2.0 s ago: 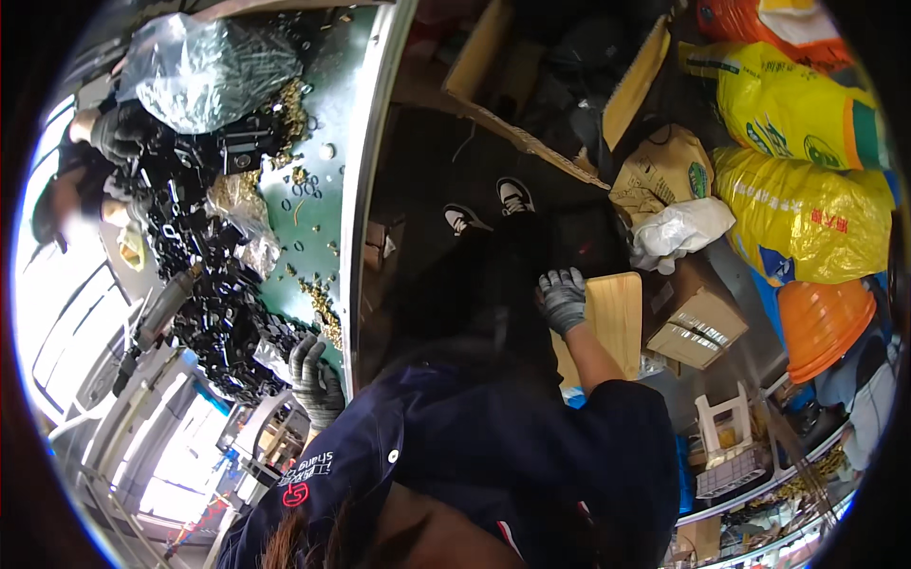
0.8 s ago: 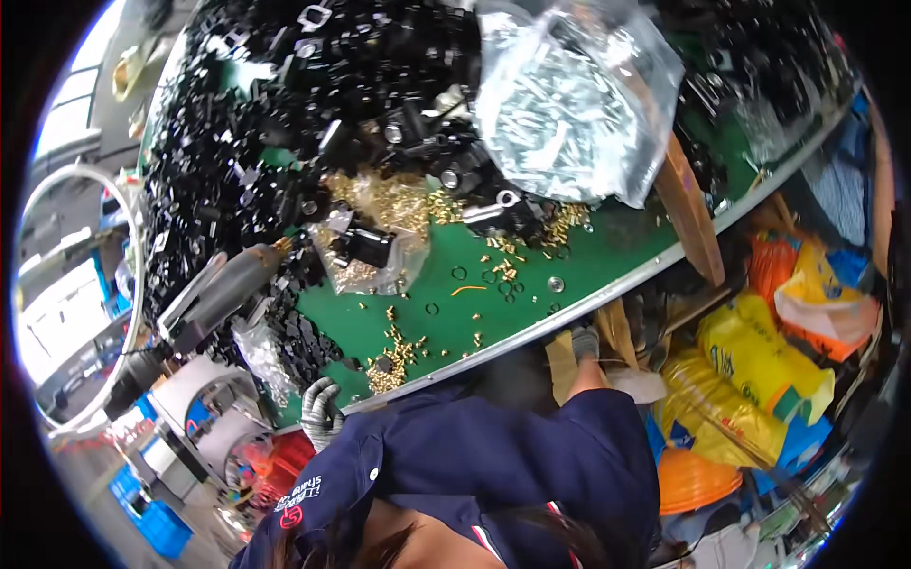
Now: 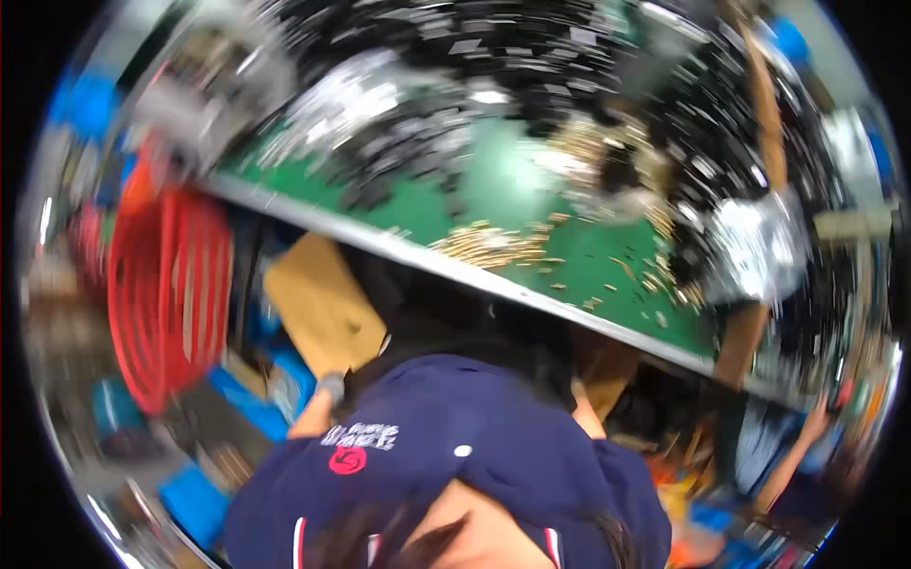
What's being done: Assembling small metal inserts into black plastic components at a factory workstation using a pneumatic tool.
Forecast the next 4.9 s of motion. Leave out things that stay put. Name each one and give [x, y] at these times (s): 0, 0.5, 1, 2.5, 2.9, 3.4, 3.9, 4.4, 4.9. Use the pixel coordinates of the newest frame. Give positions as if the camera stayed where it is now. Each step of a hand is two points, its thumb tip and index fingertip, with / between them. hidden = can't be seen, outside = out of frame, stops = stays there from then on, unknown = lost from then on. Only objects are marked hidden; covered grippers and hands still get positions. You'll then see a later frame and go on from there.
light wooden stool with a dark mark: [325, 304] [317, 316] [318, 298] [288, 285] stops
left hand: [350, 380]/[347, 377] [364, 340]/[377, 333] [362, 336]/[372, 327] [419, 364]/[427, 366] [388, 364]/[393, 347] [377, 318]/[383, 308] [348, 256]/[339, 256] [311, 234]/[316, 235] [305, 221]/[310, 217]
right hand: outside [832, 388]/[838, 368] [829, 392]/[833, 370] [681, 460]/[688, 447] [673, 368]/[676, 359] [619, 334]/[620, 326] [595, 313]/[604, 301] [623, 331]/[621, 325] [652, 321]/[643, 312]

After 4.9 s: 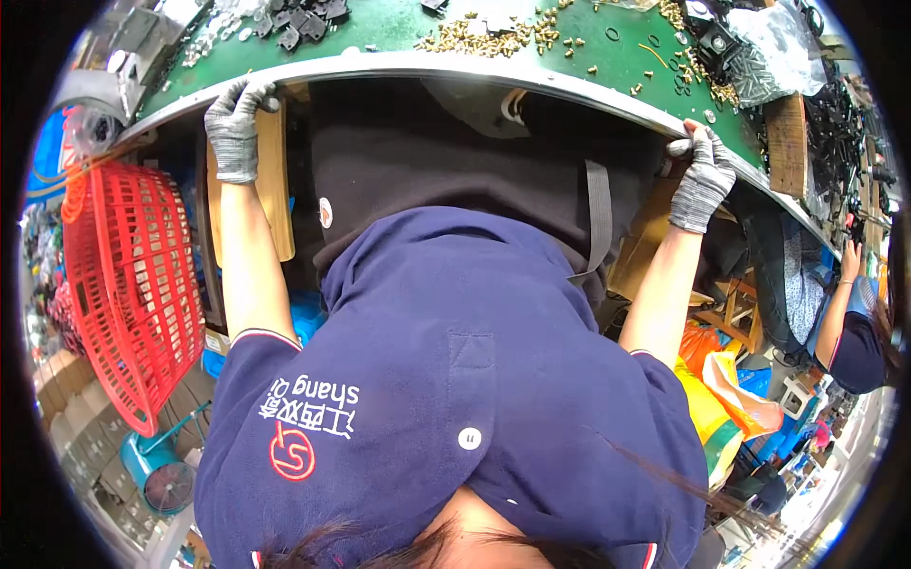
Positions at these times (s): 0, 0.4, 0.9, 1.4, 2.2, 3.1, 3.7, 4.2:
small flat black plate: [498, 24] [498, 24] [498, 24] [498, 24] outside outside hidden hidden
left hand: [258, 86]/[264, 82] [259, 93]/[266, 90] [268, 97]/[273, 98] [431, 52]/[433, 8] [497, 56]/[519, 10] [470, 98]/[485, 39] outside [156, 66]/[155, 55]
right hand: [697, 130]/[684, 122] [695, 130]/[683, 121] [687, 135]/[682, 121] [662, 103]/[667, 80] [566, 20]/outside outside outside [605, 44]/[605, 37]

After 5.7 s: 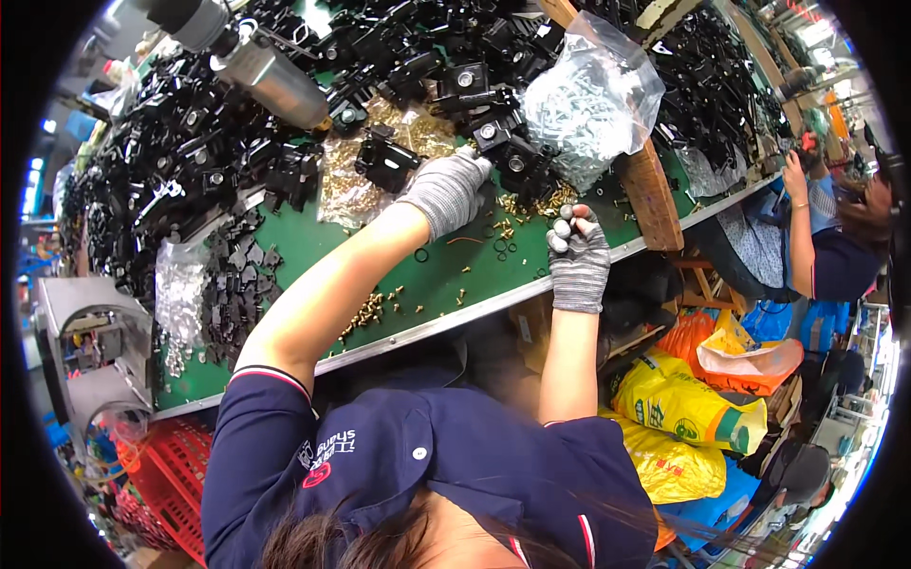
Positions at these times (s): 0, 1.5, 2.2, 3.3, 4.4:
left hand: [472, 199]/[477, 177] [170, 341]/[167, 337] [282, 319]/[272, 297] [238, 228]/[258, 209] [378, 80]/[351, 28]
right hand: [582, 224]/[580, 211] [356, 366]/[312, 334] [306, 301]/[292, 284] [364, 182]/[362, 141] [508, 128]/[513, 78]

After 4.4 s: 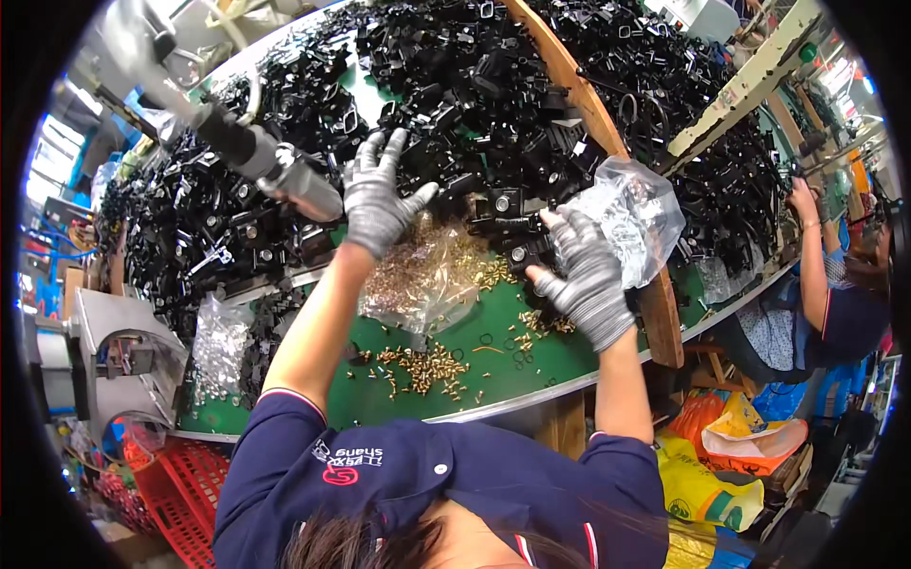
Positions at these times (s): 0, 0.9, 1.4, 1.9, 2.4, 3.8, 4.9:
left hand: [422, 185]/[399, 131] [460, 192]/[452, 129] [475, 194]/[467, 145] [456, 68]/[467, 67] [413, 180]/[397, 143] [383, 220]/[365, 189] [390, 42]/[410, 36]
right hand: [535, 259]/[544, 211] [510, 276]/[529, 227] [549, 33]/[554, 29] [509, 245]/[492, 199] [512, 235]/[493, 194] [413, 215]/[382, 171] [475, 1]/outside

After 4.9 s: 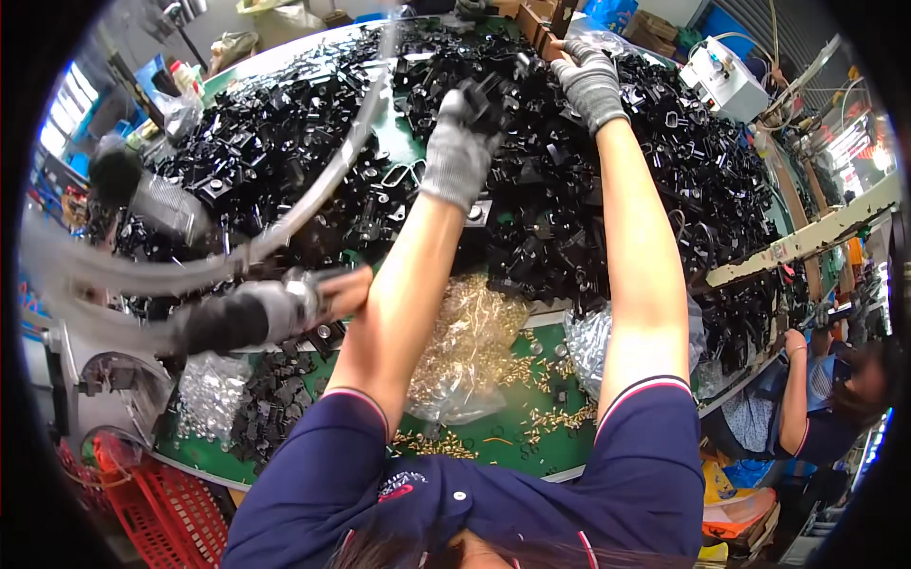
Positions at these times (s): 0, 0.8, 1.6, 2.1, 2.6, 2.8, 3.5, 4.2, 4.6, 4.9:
left hand: [448, 97]/[471, 93] [427, 285]/[423, 247] [458, 102]/[441, 83] [435, 207]/[430, 167] [409, 188]/[401, 148] [371, 208]/[385, 164] [423, 262]/[433, 230] [362, 248]/[347, 221] [347, 226]/[338, 207] [444, 149]/[436, 136]
right hand: [545, 65]/[540, 58] [497, 185]/[483, 161] [565, 78]/[555, 74] [460, 272]/[430, 234] [444, 244]/[440, 225] [444, 241]/[443, 227] [451, 264]/[452, 191] [403, 219]/[382, 191] [451, 127]/[447, 123] [537, 104]/[531, 102]

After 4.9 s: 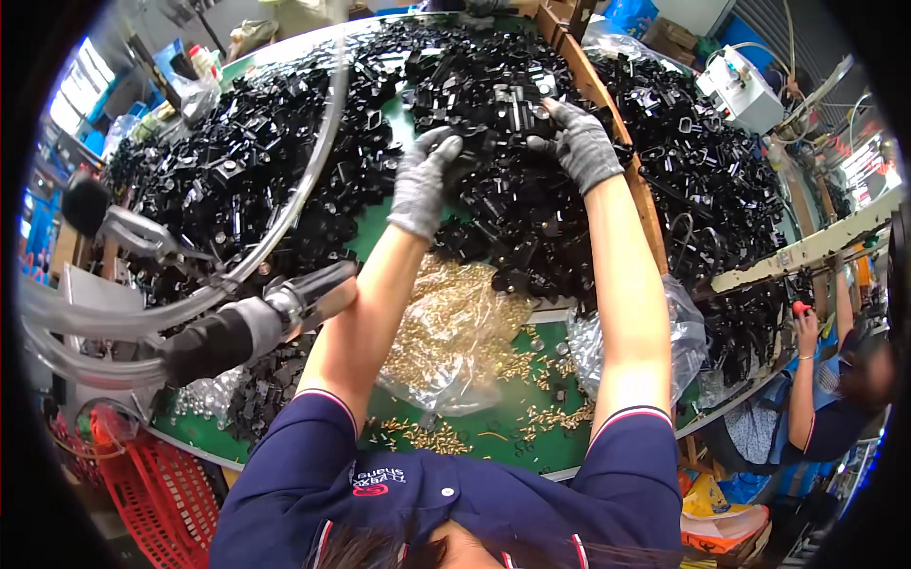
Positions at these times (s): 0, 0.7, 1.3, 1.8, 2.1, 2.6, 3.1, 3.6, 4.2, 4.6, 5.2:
black latch with metal insert: hidden [320, 323] [330, 312] [293, 341] [311, 390] [353, 411] [335, 467] [347, 450] [271, 378] [291, 202] hidden
left hand: [450, 142]/[443, 129] [421, 339]/[432, 312] [339, 306]/[326, 275] [286, 341]/[278, 324] [305, 374]/[296, 354] [343, 435]/[337, 388] [337, 474]/[336, 432] [350, 471]/[334, 434] [280, 385]/[268, 355] [281, 258]/[276, 222] [342, 486]/[327, 465]
right hand: [545, 101]/[539, 99] [594, 140]/[595, 131] [398, 439]/[385, 400] [357, 283]/[347, 234] [373, 240]/[383, 205] [415, 227]/[422, 198] [343, 483]/[320, 451] [358, 476]/[357, 458] [554, 286]/[561, 271] [571, 233]/[584, 211] [379, 426]/[368, 401]

